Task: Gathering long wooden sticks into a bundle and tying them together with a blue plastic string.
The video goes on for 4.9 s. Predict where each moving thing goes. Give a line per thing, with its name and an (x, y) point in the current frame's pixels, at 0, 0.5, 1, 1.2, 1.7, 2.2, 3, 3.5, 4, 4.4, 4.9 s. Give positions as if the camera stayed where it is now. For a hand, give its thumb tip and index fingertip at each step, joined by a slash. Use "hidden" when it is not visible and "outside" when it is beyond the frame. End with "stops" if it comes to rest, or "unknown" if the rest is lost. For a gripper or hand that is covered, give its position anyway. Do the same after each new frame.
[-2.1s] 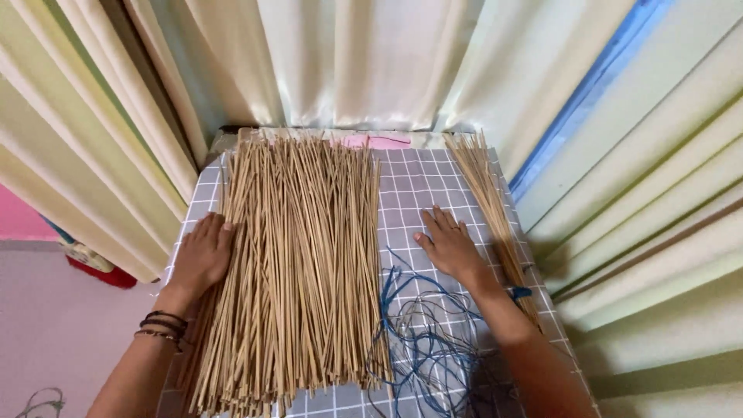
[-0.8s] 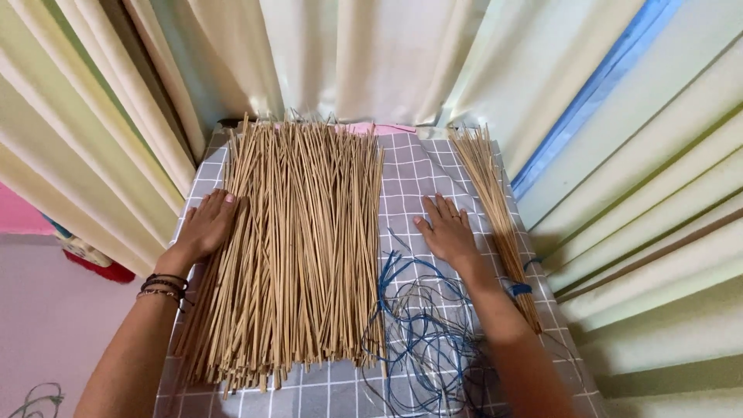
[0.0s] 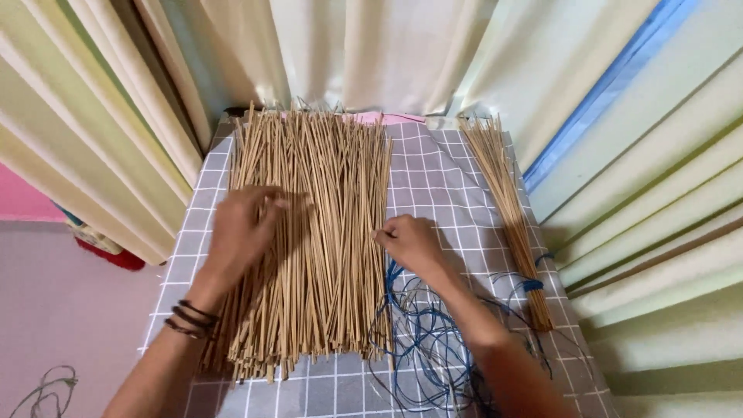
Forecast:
small bunch of long wooden sticks: hidden hidden hidden (354, 221) (350, 206) (346, 206) (361, 191) (382, 178) (349, 174) (353, 163) (392, 167)
left hand: (286, 201)/(285, 193) (321, 246)/(323, 238) (323, 252)/(323, 246) (321, 250)/(322, 247) (334, 242)/(341, 257) (334, 244)/(339, 256) (329, 221)/(335, 227) (338, 184)/(345, 194) (335, 177)/(345, 182) (349, 183)/(359, 181) (348, 253)/(332, 254)
right hand: (378, 235)/(382, 252) (337, 269)/(354, 286) (343, 272)/(353, 283) (341, 266)/(350, 275) (337, 262)/(341, 268) (337, 267)/(339, 276) (363, 225)/(355, 226) (399, 192)/(379, 192) (365, 210)/(344, 213) (365, 222)/(344, 228) (393, 192)/(385, 211)

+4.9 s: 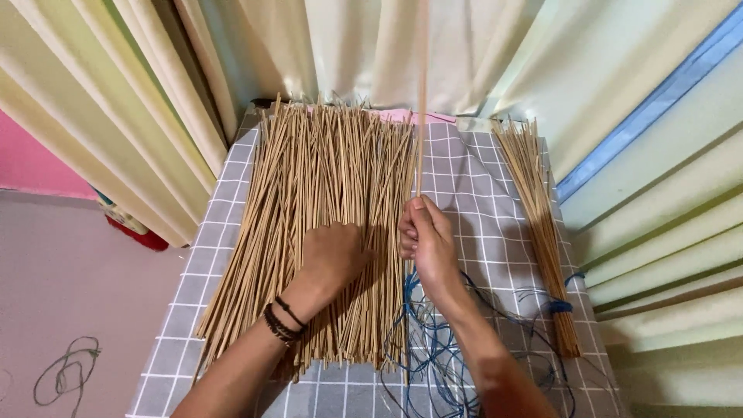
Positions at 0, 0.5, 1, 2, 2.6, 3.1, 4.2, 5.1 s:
small bunch of long wooden sticks: (419, 174) (414, 159) (392, 174) (397, 176) (410, 169) (412, 169) (390, 171) (431, 169)
left hand: (365, 258)/(349, 258) (357, 253)/(351, 258) (372, 197)/(376, 202) (363, 195)/(371, 193) (362, 272)/(346, 270) (355, 270)/(348, 270) (374, 206)/(381, 210) (375, 198)/(386, 202)
right hand: (418, 201)/(408, 221) (415, 207)/(400, 216) (389, 222)/(379, 234) (391, 227)/(381, 239) (415, 203)/(395, 210) (413, 205)/(407, 227) (379, 223)/(381, 224) (410, 216)/(392, 222)

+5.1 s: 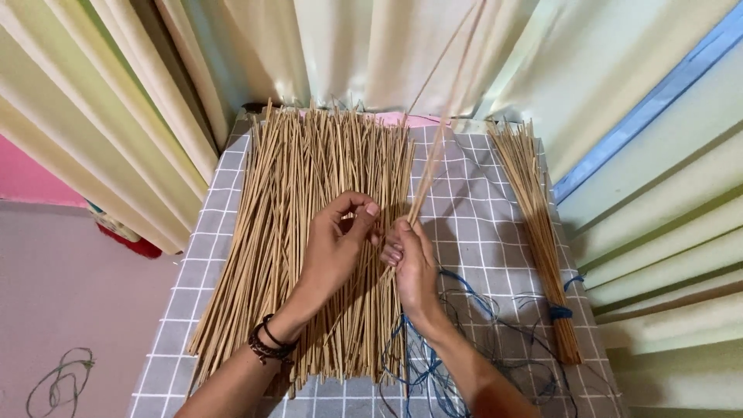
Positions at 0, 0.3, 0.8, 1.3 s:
small bunch of long wooden sticks: (427, 176) (467, 176) (395, 182) (404, 178)
left hand: (370, 209)/(382, 212) (364, 205)/(376, 208) (380, 211)/(388, 209) (367, 223)/(370, 228)
right hand: (407, 226)/(388, 231) (428, 218)/(411, 226) (374, 229)/(382, 222) (400, 217)/(376, 228)

